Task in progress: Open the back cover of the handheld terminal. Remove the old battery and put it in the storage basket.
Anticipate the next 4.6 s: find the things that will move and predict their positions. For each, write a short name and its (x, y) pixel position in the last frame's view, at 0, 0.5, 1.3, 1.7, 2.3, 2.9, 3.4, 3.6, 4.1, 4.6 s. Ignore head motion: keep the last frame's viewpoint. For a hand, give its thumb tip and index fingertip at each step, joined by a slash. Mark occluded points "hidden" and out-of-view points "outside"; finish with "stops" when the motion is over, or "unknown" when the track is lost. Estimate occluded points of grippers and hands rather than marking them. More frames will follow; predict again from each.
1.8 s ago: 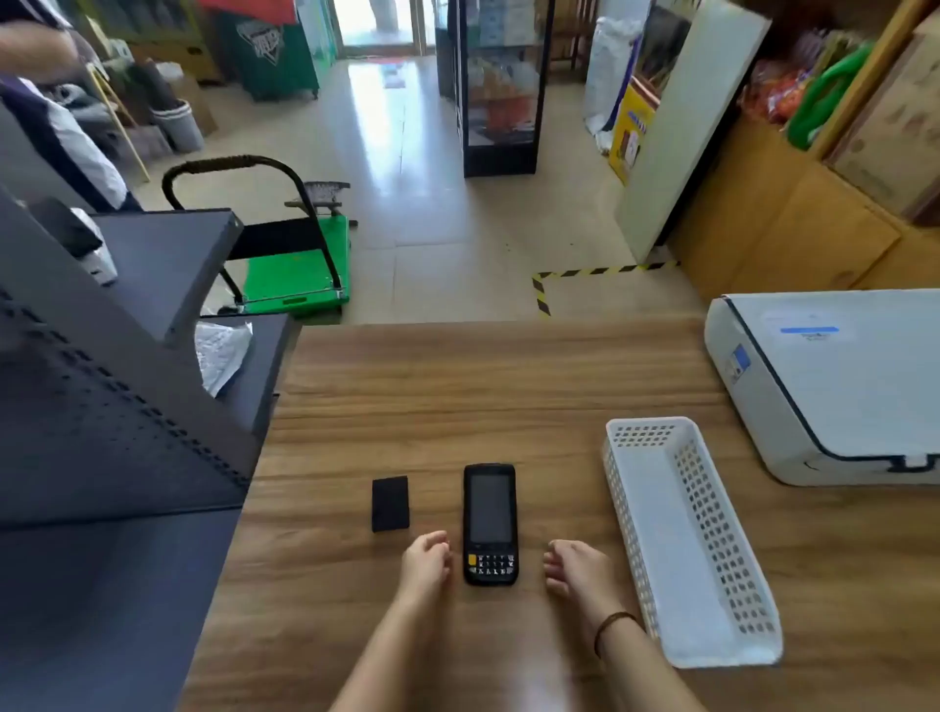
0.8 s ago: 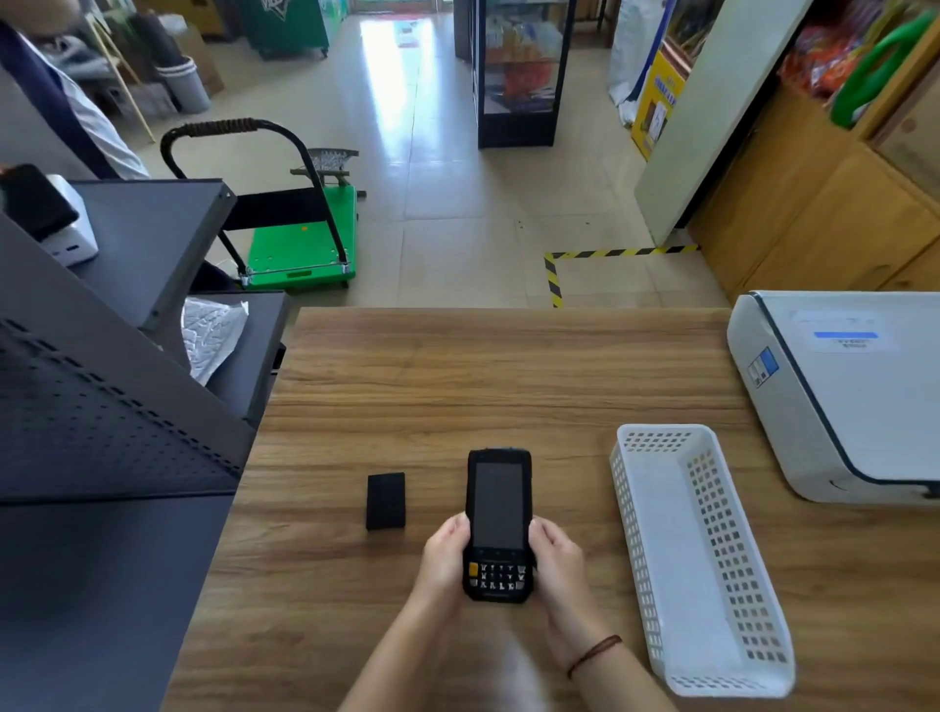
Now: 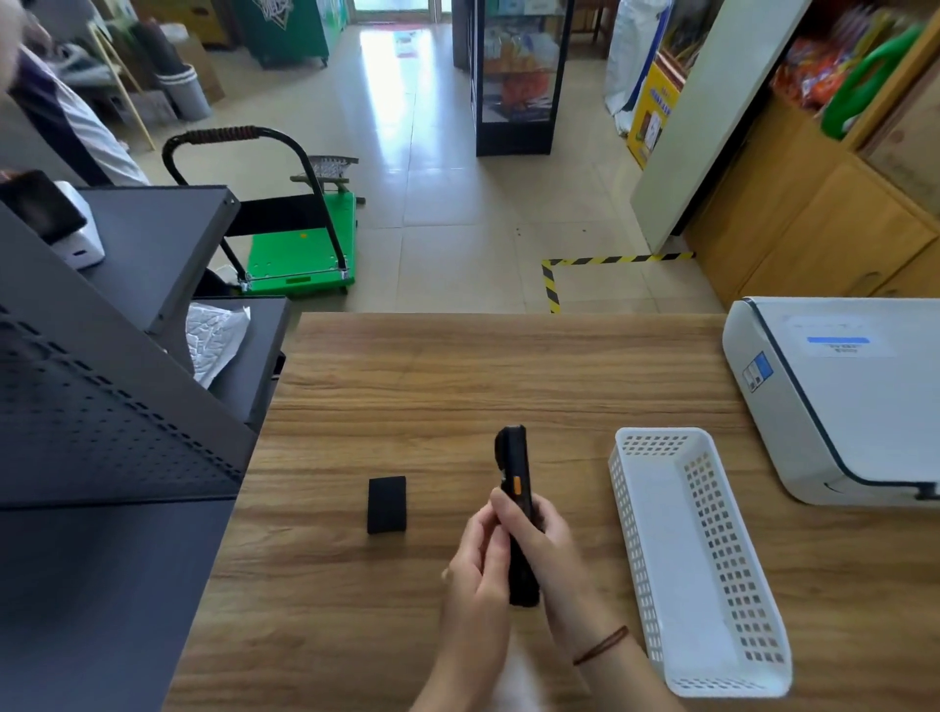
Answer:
black handheld terminal: (517, 514) (511, 526) (535, 533) (539, 518) (534, 538) (556, 514) (540, 517) (538, 519) (538, 527) (537, 553)
black back cover: hidden (514, 547) (538, 553) (544, 541) (539, 561) (439, 541) (472, 540) (469, 546) hidden hidden
black rectangular battery: hidden hidden hidden hidden hidden (555, 524) (540, 528) (537, 529) (546, 531) hidden
left hand: (504, 527)/(520, 493) (468, 508)/(476, 484) (502, 524)/(532, 509) (527, 493)/(526, 476) (555, 479)/(532, 478) (450, 554)/(429, 558) (472, 537)/(467, 583) (467, 542)/(442, 594) (554, 525)/(534, 506) (573, 541)/(528, 540)
right hand: (487, 499)/(490, 507) (542, 479)/(486, 498) (581, 485)/(514, 508) (585, 480)/(513, 488) (571, 495)/(504, 503) (602, 482)/(520, 495) (585, 486)/(507, 506) (582, 488)/(501, 504) (575, 495)/(511, 505) (568, 513)/(504, 525)

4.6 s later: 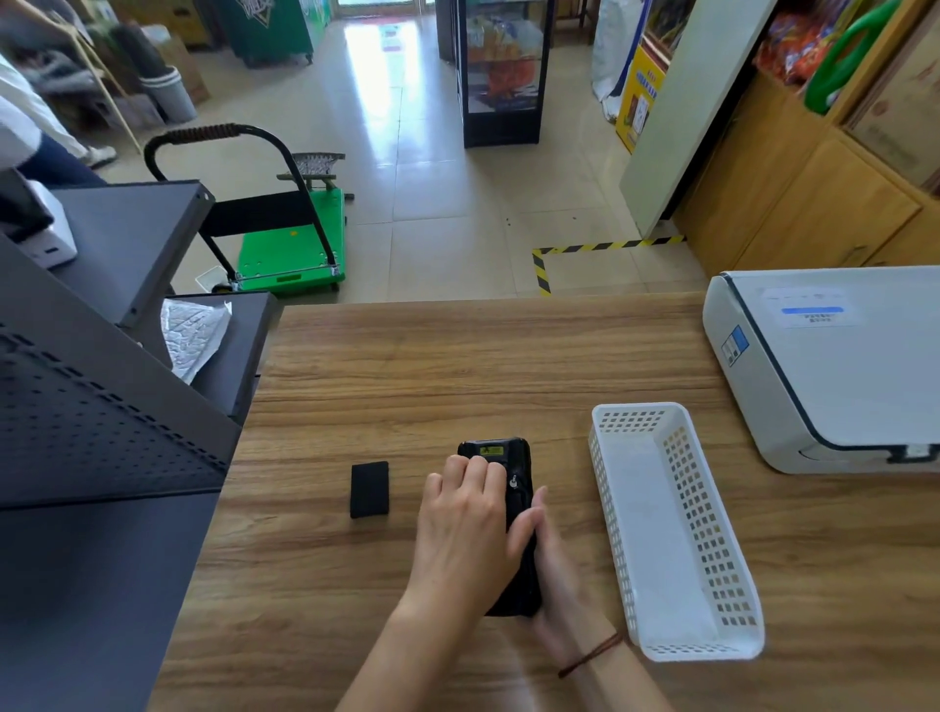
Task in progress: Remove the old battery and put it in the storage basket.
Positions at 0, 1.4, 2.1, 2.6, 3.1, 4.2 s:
black handheld terminal: (508, 526) (512, 486) (521, 487) (519, 492) (524, 501) (819, 549)
black rectangular battery: hidden (519, 497) (530, 504) (525, 483) hidden (654, 453)
left hand: (539, 510)/(497, 512) (531, 538)/(514, 448) (517, 531)/(508, 457) (520, 514)/(521, 453) (502, 518)/(521, 510) (644, 464)/(645, 477)
right hand: (538, 485)/(475, 500) (554, 450)/(491, 464) (556, 455)/(499, 456) (553, 457)/(490, 462) (554, 464)/(495, 475) (871, 510)/(750, 516)

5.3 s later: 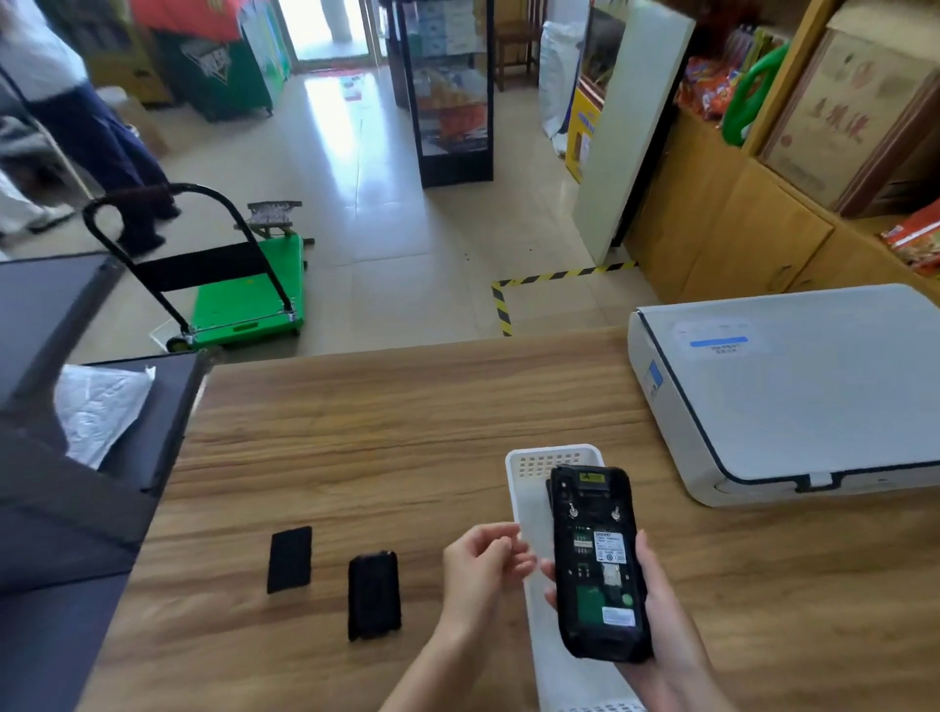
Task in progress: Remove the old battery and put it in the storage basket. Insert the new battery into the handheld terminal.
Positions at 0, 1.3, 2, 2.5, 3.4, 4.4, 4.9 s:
black handheld terminal: (599, 562) (346, 557) (356, 587) (364, 603) (363, 615) (344, 627) (320, 654)
black rectangular battery: (289, 559) (264, 548) (349, 635) (355, 645) (366, 628) (352, 627) (329, 655)
left hand: (500, 552)/(518, 538) (263, 529)/(279, 544) (319, 659)/(331, 658) (321, 684)/(358, 648) (363, 698)/(373, 632) (337, 702)/(354, 661) (323, 707)/(333, 668)
right hand: (633, 531)/(554, 539) (368, 523)/(324, 544) (397, 543)/(330, 593) (402, 556)/(318, 615) (394, 572)/(335, 595) outside/(338, 619) outside/(315, 647)

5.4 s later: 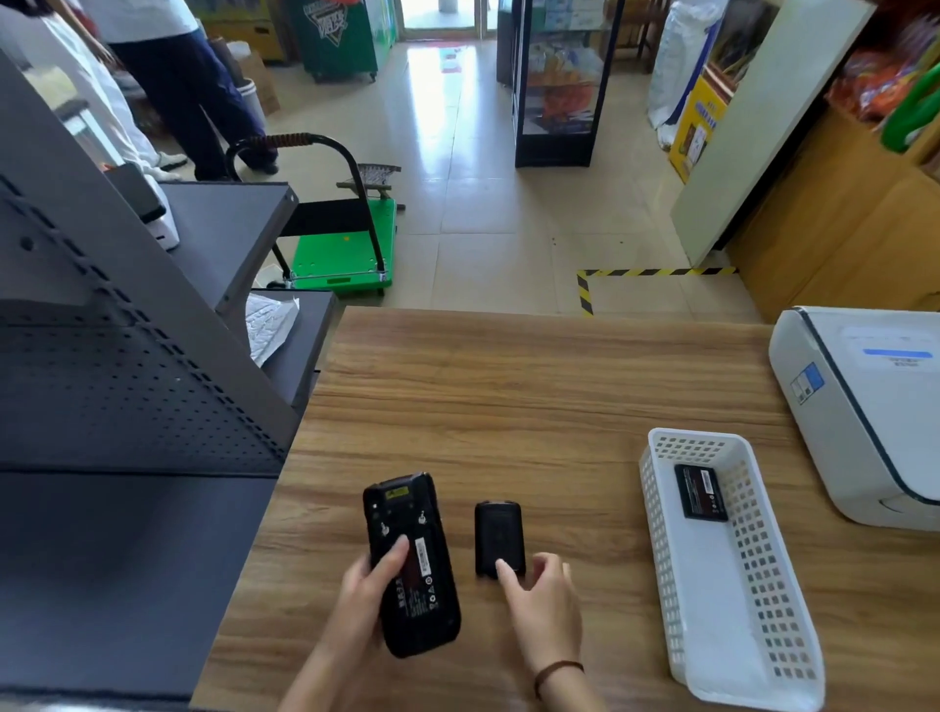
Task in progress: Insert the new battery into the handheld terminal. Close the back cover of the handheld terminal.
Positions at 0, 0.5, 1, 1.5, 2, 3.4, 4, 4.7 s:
black handheld terminal: (411, 564) (392, 570) (413, 561) (482, 554) (493, 570) (527, 545) (521, 551) (537, 553)
black back cover: (499, 537) (484, 523) (502, 522) (553, 525) (546, 556) (533, 570) (526, 577) (544, 582)
black rectangular battery: (414, 574) (395, 576) (417, 568) (487, 561) (495, 578) hidden hidden hidden
left hand: (412, 542)/(428, 545) (391, 546)/(407, 551) (408, 535)/(426, 538) (471, 518)/(498, 514) (478, 528)/(510, 525) (497, 501)/(541, 504) (491, 504)/(538, 511) (523, 502)/(545, 503)
right hand: (502, 560)/(528, 562) (469, 546)/(519, 523) (509, 525)/(508, 524) (559, 526)/(562, 522) (539, 569)/(544, 521) (535, 510)/(537, 502) (532, 520)/(532, 512) (545, 513)/(562, 490)

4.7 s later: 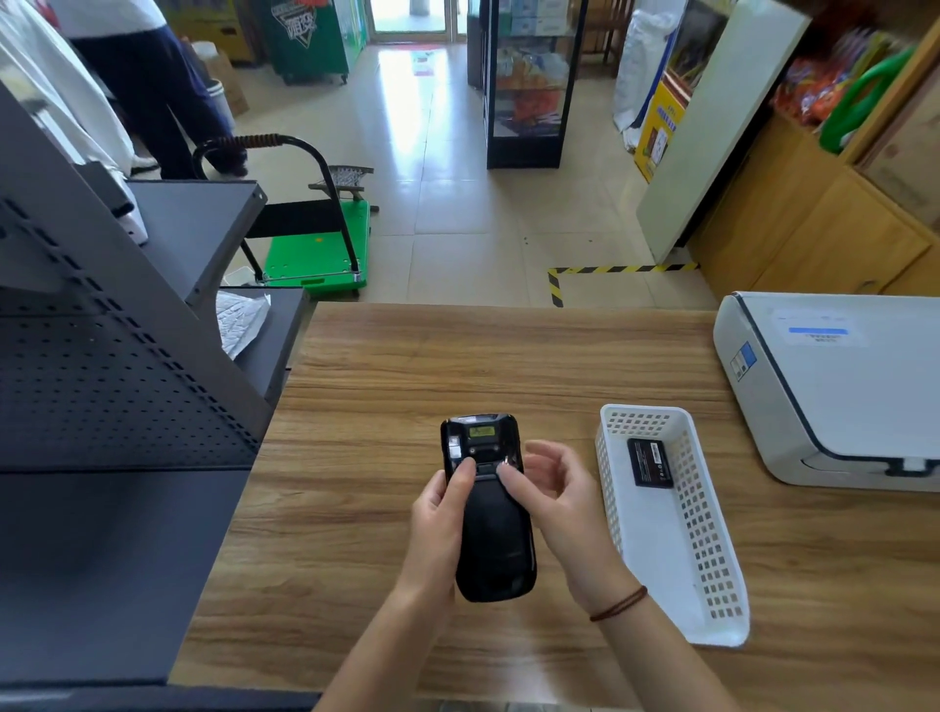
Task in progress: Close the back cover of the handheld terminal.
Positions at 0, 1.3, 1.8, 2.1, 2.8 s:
black handheld terminal: (489, 506) (512, 488) (496, 489) (492, 480) (474, 487)
left hand: (475, 462)/(497, 464) (489, 509)/(479, 471) (474, 512)/(482, 495) (471, 502)/(475, 481) (452, 507)/(444, 494)
right hand: (495, 470)/(512, 451) (518, 470)/(492, 472) (512, 461)/(485, 478) (513, 467)/(498, 471) (493, 481)/(493, 479)

